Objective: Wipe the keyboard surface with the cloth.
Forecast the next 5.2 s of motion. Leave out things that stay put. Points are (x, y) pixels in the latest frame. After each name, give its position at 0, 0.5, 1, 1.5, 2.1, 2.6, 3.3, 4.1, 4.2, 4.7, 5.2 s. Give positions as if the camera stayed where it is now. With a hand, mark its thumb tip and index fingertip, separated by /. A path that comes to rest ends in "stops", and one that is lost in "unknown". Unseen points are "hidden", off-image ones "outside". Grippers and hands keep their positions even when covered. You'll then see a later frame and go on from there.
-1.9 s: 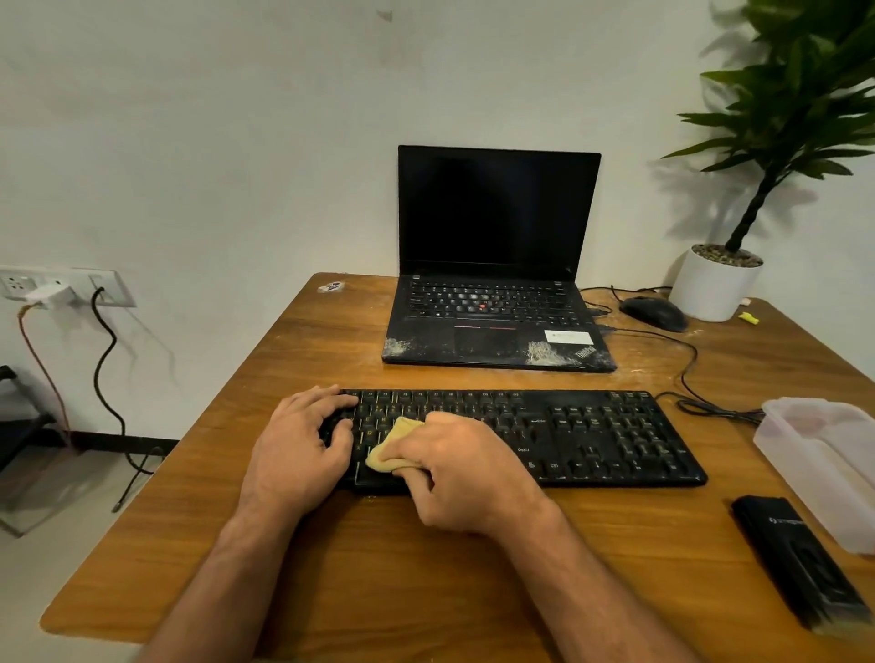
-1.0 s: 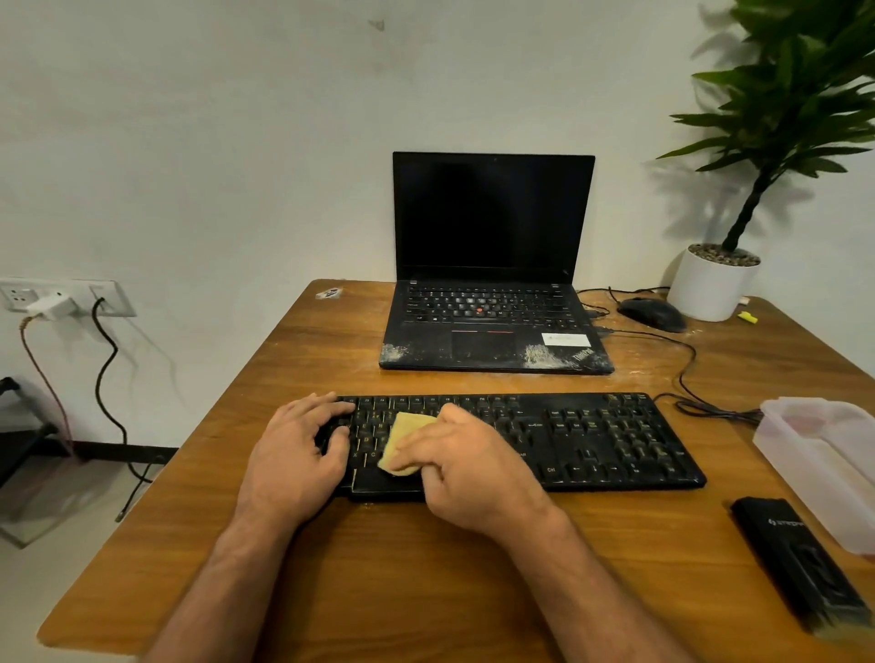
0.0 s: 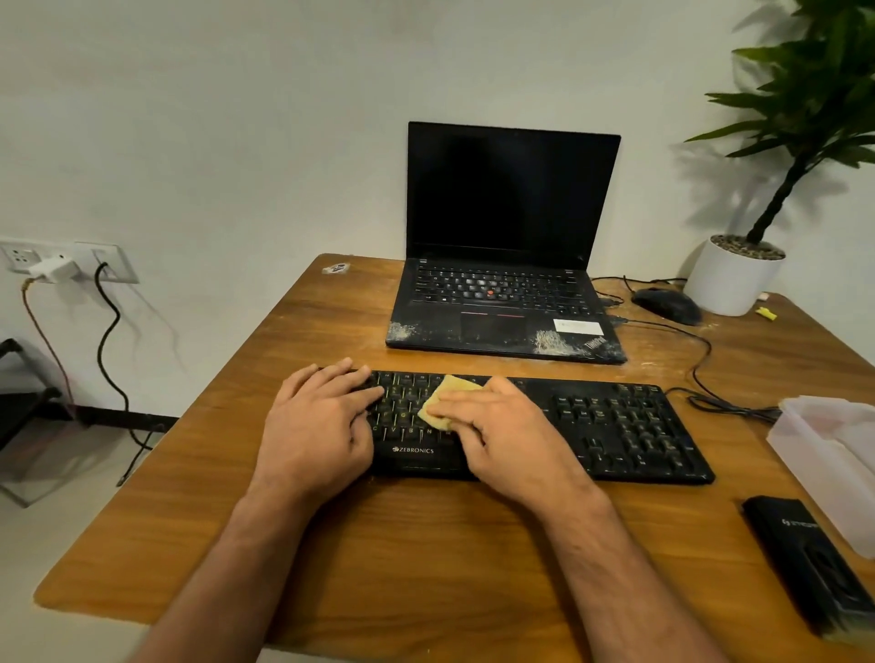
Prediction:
yellow cleaning cloth: (447, 402) (394, 422) (485, 378) (423, 424) (439, 438) (415, 412) (505, 384) (484, 443) (499, 411) (500, 447) (515, 429)
left hand: (361, 411)/(378, 389) (344, 409)/(371, 382) (345, 405)/(371, 375) (343, 400)/(371, 376) (341, 404)/(371, 378) (342, 406)/(371, 380) (340, 404)/(372, 379) (339, 403)/(372, 379) (339, 402)/(372, 376) (339, 401)/(372, 378) (448, 432)/(428, 338)
right hand: (454, 415)/(424, 395) (401, 426)/(373, 412) (497, 380)/(474, 356) (429, 425)/(401, 411) (468, 440)/(426, 443) (436, 437)/(387, 425) (525, 398)/(498, 371) (515, 439)/(483, 454) (525, 424)/(491, 421) (527, 461)/(490, 462) (538, 456)/(499, 447)

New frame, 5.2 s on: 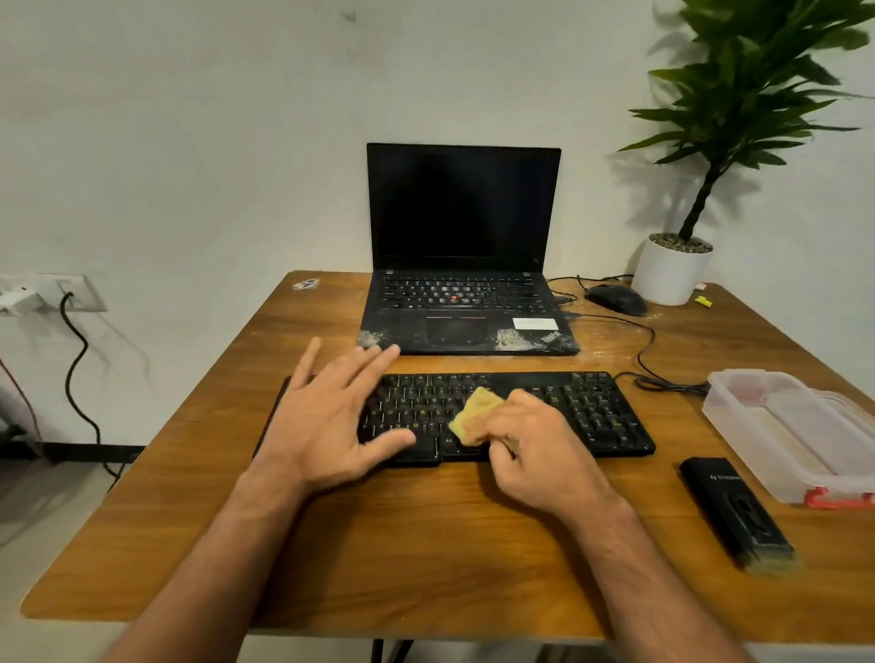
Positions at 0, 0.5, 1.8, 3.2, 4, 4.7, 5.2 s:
yellow cleaning cloth: (474, 416) (490, 386) (510, 428) (538, 373) (536, 392) (524, 403) (546, 393)
left hand: (412, 422)/(391, 339) (448, 460)/(418, 353) (445, 462)/(415, 361) (492, 462)/(464, 360) (494, 461)/(465, 358) (500, 463)/(465, 356) (503, 460)/(473, 356)
right hand: (496, 438)/(461, 433) (504, 393)/(476, 362) (530, 440)/(503, 448) (557, 389)/(525, 358) (560, 399)/(530, 382) (547, 426)/(514, 410) (573, 419)/(543, 387)

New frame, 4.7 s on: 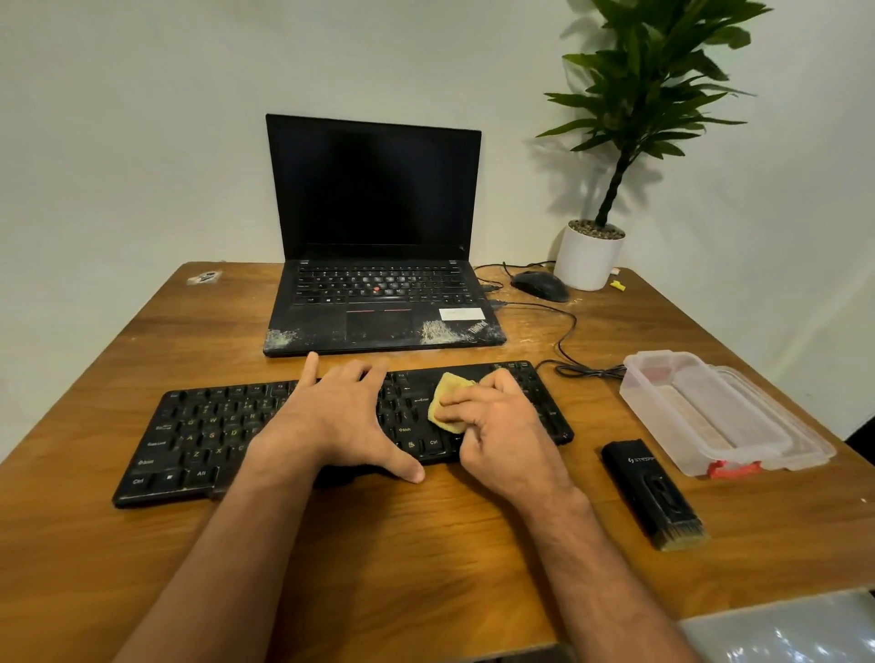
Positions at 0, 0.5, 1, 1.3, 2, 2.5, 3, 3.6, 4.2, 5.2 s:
yellow cleaning cloth: (450, 402) (473, 389) (454, 404) (451, 389) (464, 355) (458, 393) (453, 363) (424, 379) (426, 417) (430, 393)
left hand: (426, 470)/(387, 354) (429, 467)/(396, 353) (427, 468)/(394, 357) (436, 464)/(393, 358) (444, 461)/(412, 349) (443, 457)/(411, 351) (444, 459)/(411, 351) (443, 461)/(410, 343) (426, 467)/(393, 348) (430, 468)/(408, 351)
right hand: (474, 425)/(440, 410) (500, 415)/(470, 383) (466, 434)/(440, 399) (458, 399)/(445, 375) (469, 371)/(447, 353) (483, 407)/(453, 405) (477, 383)/(450, 359) (414, 401)/(401, 370) (450, 423)/(421, 428) (450, 417)/(417, 393)

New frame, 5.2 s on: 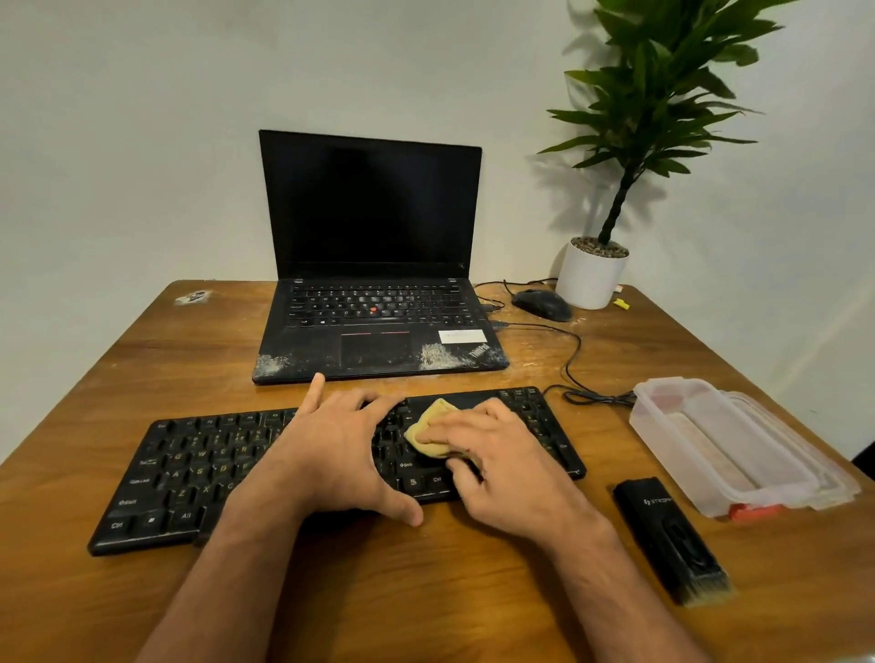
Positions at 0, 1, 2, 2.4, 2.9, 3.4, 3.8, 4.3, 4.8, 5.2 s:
yellow cleaning cloth: (431, 428) (496, 394) (534, 411) (527, 417) (527, 406) (513, 425) (523, 444) (529, 444) (520, 407) (499, 400)
left hand: (431, 514)/(407, 380) (478, 501)/(452, 367) (470, 504)/(444, 369) (470, 506)/(443, 369) (455, 499)/(422, 361) (458, 502)/(418, 372) (459, 504)/(417, 382) (455, 504)/(423, 360) stops
right hand: (452, 455)/(416, 428) (521, 410)/(486, 390) (552, 426)/(524, 397) (543, 449)/(517, 402) (542, 407)/(516, 378) (530, 432)/(502, 426) (546, 439)/(522, 455) (544, 443)/(530, 463) (544, 426)/(515, 410) (518, 407)/(493, 378)

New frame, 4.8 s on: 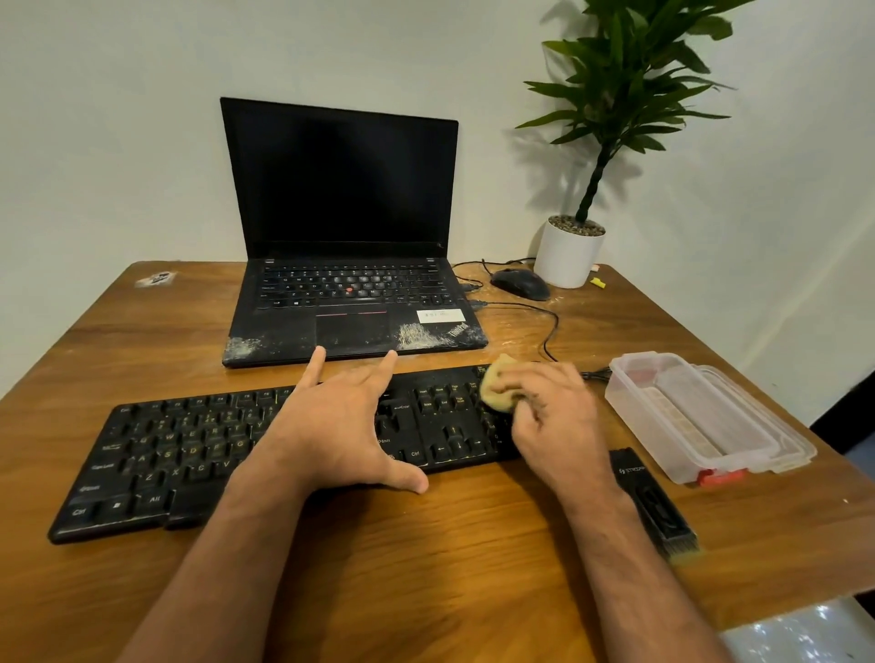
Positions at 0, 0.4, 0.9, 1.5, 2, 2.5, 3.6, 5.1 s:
yellow cleaning cloth: (499, 384) (478, 378) (517, 359) (433, 382) (502, 371) (496, 402) (470, 358) (441, 407)
left hand: (432, 480)/(398, 343) (433, 480)/(397, 342) (434, 483)/(397, 340) (432, 484)/(392, 337) (430, 483)/(388, 333) (431, 482)/(387, 337) (427, 476)/(377, 341) (426, 475)/(375, 341)
right hand: (523, 402)/(494, 386) (496, 384)/(472, 356) (515, 358)/(514, 336) (436, 386)/(415, 363) (522, 388)/(492, 357) (521, 423)/(480, 392) (489, 378)/(458, 346) (476, 420)/(434, 396)

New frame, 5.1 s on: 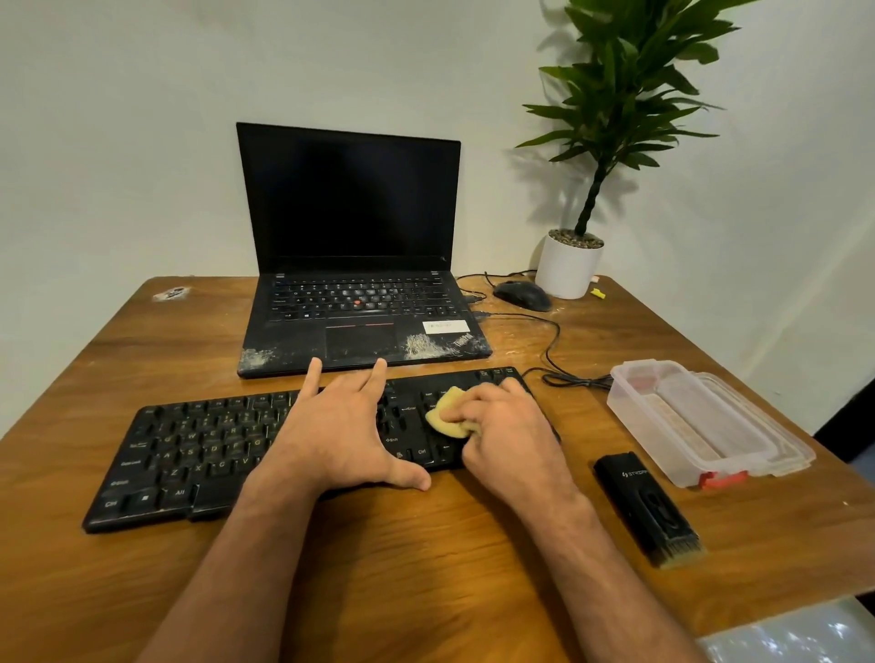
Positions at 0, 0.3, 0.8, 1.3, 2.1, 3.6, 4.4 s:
yellow cleaning cloth: (448, 413) (457, 402) (471, 359) (470, 362) (518, 421) (430, 387) (494, 435)
left hand: (436, 478)/(385, 351) (435, 476)/(385, 352) (432, 475)/(386, 350) (435, 476)/(386, 350) (434, 475)/(386, 351) (433, 478)/(373, 332) (439, 475)/(392, 339)
right hand: (483, 426)/(442, 403) (491, 405)/(447, 393) (477, 353)/(472, 340) (483, 368)/(461, 351) (537, 438)/(507, 407) (464, 412)/(422, 369) (527, 459)/(480, 406)

